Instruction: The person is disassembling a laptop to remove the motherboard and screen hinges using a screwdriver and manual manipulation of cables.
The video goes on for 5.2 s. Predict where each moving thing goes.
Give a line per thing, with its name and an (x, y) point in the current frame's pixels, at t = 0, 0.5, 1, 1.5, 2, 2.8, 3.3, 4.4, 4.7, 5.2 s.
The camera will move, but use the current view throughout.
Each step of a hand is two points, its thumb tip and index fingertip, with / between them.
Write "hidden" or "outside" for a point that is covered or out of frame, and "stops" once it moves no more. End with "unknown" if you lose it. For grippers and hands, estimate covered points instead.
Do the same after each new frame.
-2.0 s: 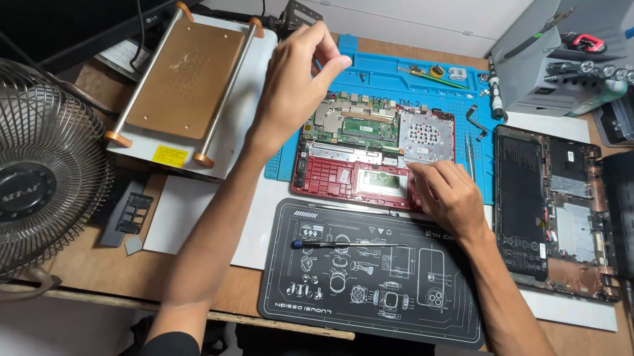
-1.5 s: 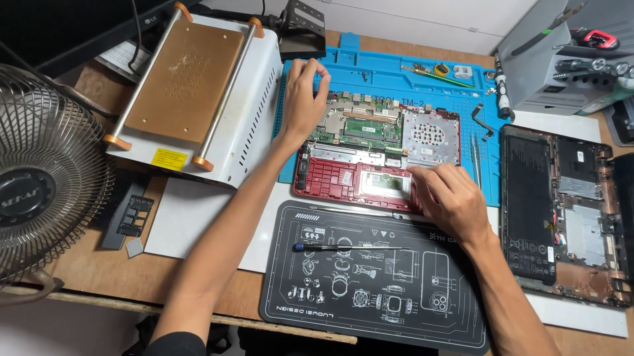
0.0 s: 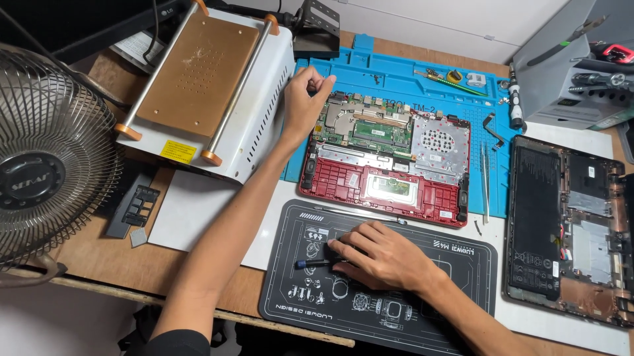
black precision screwdriver with blue cap: (335, 261) (329, 237) (336, 235) (339, 233) (339, 228) (338, 231) (339, 237) (369, 190) (415, 79) (323, 56)
left hand: (333, 77)/(319, 93) (332, 77)/(318, 95) (331, 78)/(320, 95) (332, 79)/(321, 96) (332, 80)/(321, 96) (333, 80)/(320, 96) (333, 80)/(319, 96) (324, 74)/(314, 91) (315, 71)/(324, 78) (300, 64)/(322, 79)
right hand: (336, 262)/(336, 248) (349, 247)/(335, 238) (355, 245)/(339, 232) (358, 239)/(344, 228) (367, 232)/(342, 221) (361, 232)/(341, 220) (350, 243)/(342, 223) (374, 199)/(371, 185) (391, 91)/(399, 87) (323, 51)/(341, 21)

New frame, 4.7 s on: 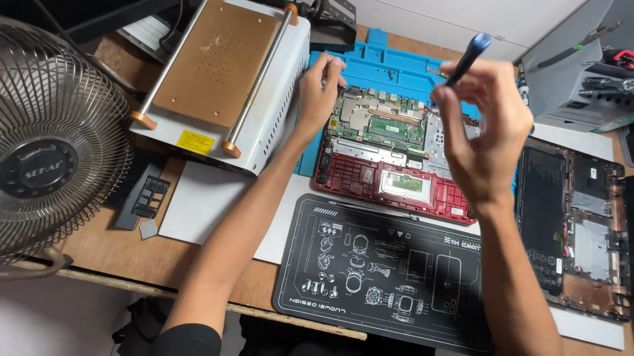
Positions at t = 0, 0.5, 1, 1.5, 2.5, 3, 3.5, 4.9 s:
black precision screwdriver with blue cap: (456, 75) (356, 48) (360, 46) (362, 39) (363, 48) stops
left hand: (337, 63)/(345, 71) (325, 55)/(343, 72) (326, 55)/(345, 73) (331, 55)/(346, 74) (341, 61)/(344, 80) stops
right hand: (432, 86)/(442, 82) (359, 43)/(384, 12) (353, 43)/(380, 9) (358, 19)/(380, 6) (359, 19)/(379, 7) (356, 21)/(377, 5) (371, 15)/outside (364, 21)/(378, 7)

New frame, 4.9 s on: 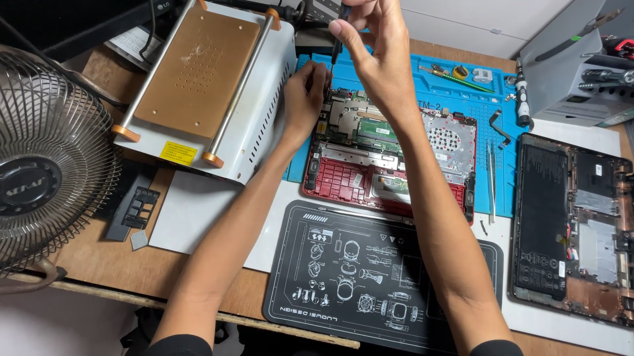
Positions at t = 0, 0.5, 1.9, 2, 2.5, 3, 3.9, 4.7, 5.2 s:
black precision screwdriver with blue cap: (337, 47) (337, 47) (337, 46) (335, 47) (337, 45) (342, 39) (363, 26) (377, 25) (407, 31)
left hand: (322, 64)/(327, 83) (322, 64)/(328, 83) (322, 65)/(329, 82) (322, 64)/(330, 81) (323, 64)/(327, 83) (324, 65)/(330, 81) (339, 78)/(336, 73) (333, 74)/(333, 76) (324, 69)/(325, 73)
right hand: (335, 23)/(348, 9) (339, 22)/(349, 11) (339, 22)/(350, 13) (337, 23)/(348, 5) (340, 22)/(350, 14) (350, 15)/outside outside outside outside

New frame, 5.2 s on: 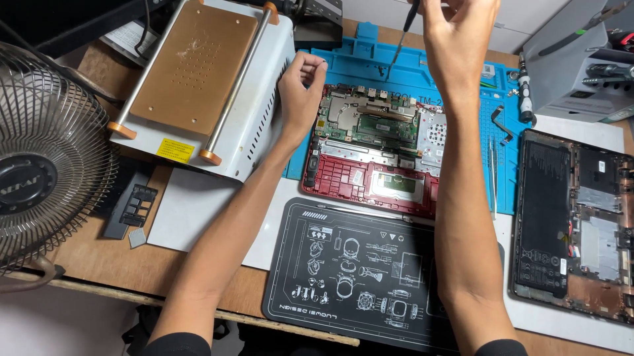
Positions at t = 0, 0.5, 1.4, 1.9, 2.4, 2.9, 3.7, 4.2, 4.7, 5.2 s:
black precision screwdriver with blue cap: (408, 24) (380, 47) (371, 57) (387, 66) (416, 60) (537, 71) (509, 86) (518, 83) (471, 96) (466, 94)
small metal bracket: hidden hidden (338, 66) (351, 84) (381, 76) (491, 77) hidden hidden hidden hidden
left hand: (323, 64)/(325, 68) (330, 67)/(330, 71) (337, 70)/(337, 73) (351, 82)/(337, 70) (353, 83)/(339, 71) (353, 77)/(343, 72) (340, 64)/(336, 79) stops
right hand: outside (368, 45)/(362, 32) (342, 62)/(351, 70) (352, 86)/(361, 90) (384, 76)/(393, 82) (501, 75)/(514, 92) (501, 102)/(504, 107) (491, 87)/(500, 96) (443, 120)/(449, 107) (446, 114)/(447, 108)

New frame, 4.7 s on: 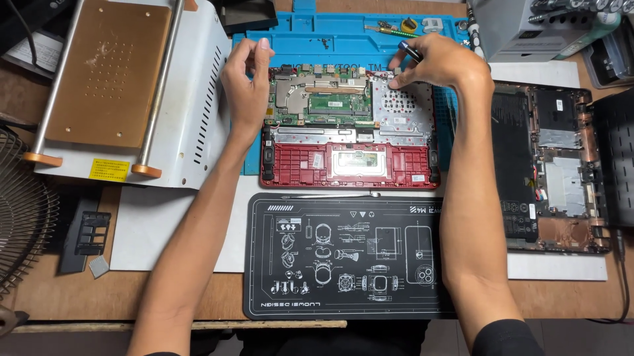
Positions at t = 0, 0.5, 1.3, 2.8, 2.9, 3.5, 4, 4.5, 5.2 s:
black precision screwdriver with blue cap: (416, 55) (411, 54) (407, 54) (308, 238) stops
left hand: (264, 44)/(271, 61) (261, 44)/(269, 62) (262, 50)/(268, 66) (260, 129)/(266, 127) (261, 130)/(266, 126) (266, 132)/(269, 129) stops
right hand: (392, 86)/(396, 71) (394, 78)/(395, 72) (393, 72)/(388, 71) (282, 139)/(277, 132) (286, 136)/(279, 129) (288, 141)/(278, 128) (286, 142)/(272, 127) stops

